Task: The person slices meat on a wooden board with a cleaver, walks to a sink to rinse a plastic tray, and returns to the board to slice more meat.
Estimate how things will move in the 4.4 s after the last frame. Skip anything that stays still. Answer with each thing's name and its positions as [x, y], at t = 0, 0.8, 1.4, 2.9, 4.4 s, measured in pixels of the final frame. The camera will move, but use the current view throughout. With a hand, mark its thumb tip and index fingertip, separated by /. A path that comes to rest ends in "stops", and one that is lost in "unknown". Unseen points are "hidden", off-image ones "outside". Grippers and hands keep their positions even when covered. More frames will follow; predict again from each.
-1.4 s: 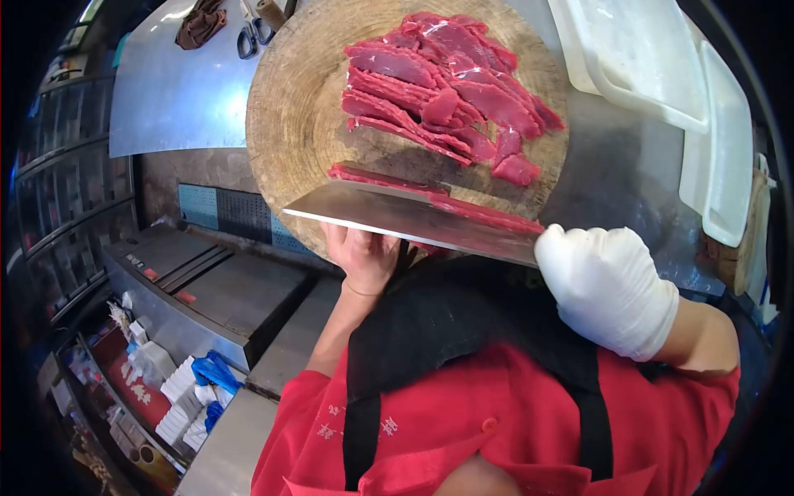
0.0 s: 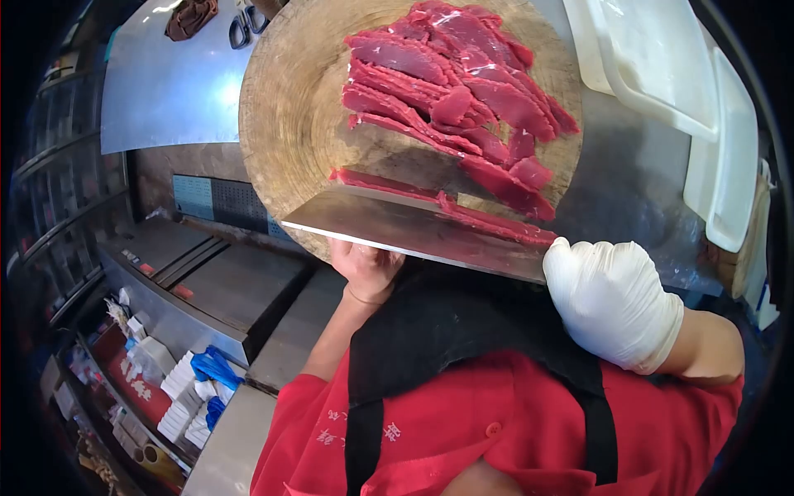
steel cleaver: [419, 233] [386, 211] [312, 197] [386, 193] [359, 220]
left hand: [398, 230]/[376, 217] [400, 216]/[390, 207] [406, 212]/[382, 196] [405, 219]/[395, 213] [409, 225]/[393, 212]
right hand: [577, 280]/[578, 275] [542, 264]/[545, 259] [439, 249]/[446, 236] [540, 256]/[540, 243] [494, 271]/[499, 259]

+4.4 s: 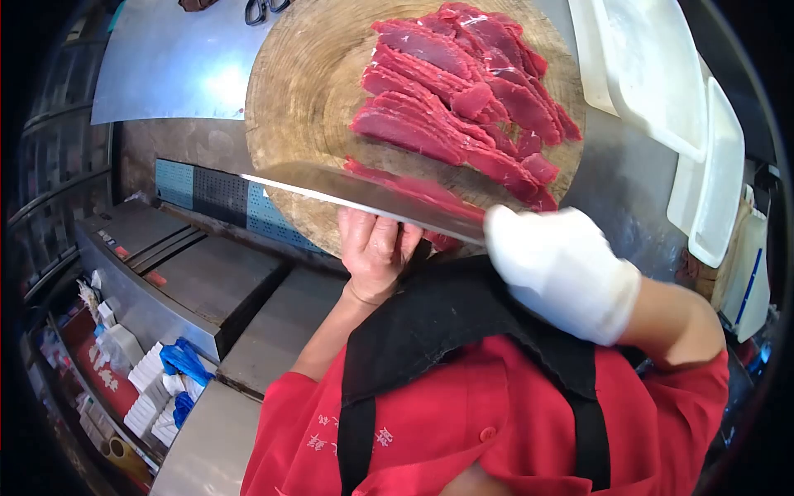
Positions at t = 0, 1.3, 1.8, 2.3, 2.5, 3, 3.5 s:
steel cleaver: [372, 198] [358, 196] [420, 220] [402, 183] [416, 217] [341, 195] [431, 218]
left hand: [416, 212]/[404, 196] [408, 212]/[406, 205] [415, 215]/[404, 202] [409, 215]/[403, 213] [415, 218]/[410, 216] [412, 217]/[406, 211] [418, 224]/[412, 218]
right hand: [505, 258]/[512, 246] [488, 241]/[484, 227] [558, 284]/[558, 273] [515, 246]/[525, 237] [554, 285]/[554, 275] [470, 239]/[468, 227] [562, 288]/[563, 282]

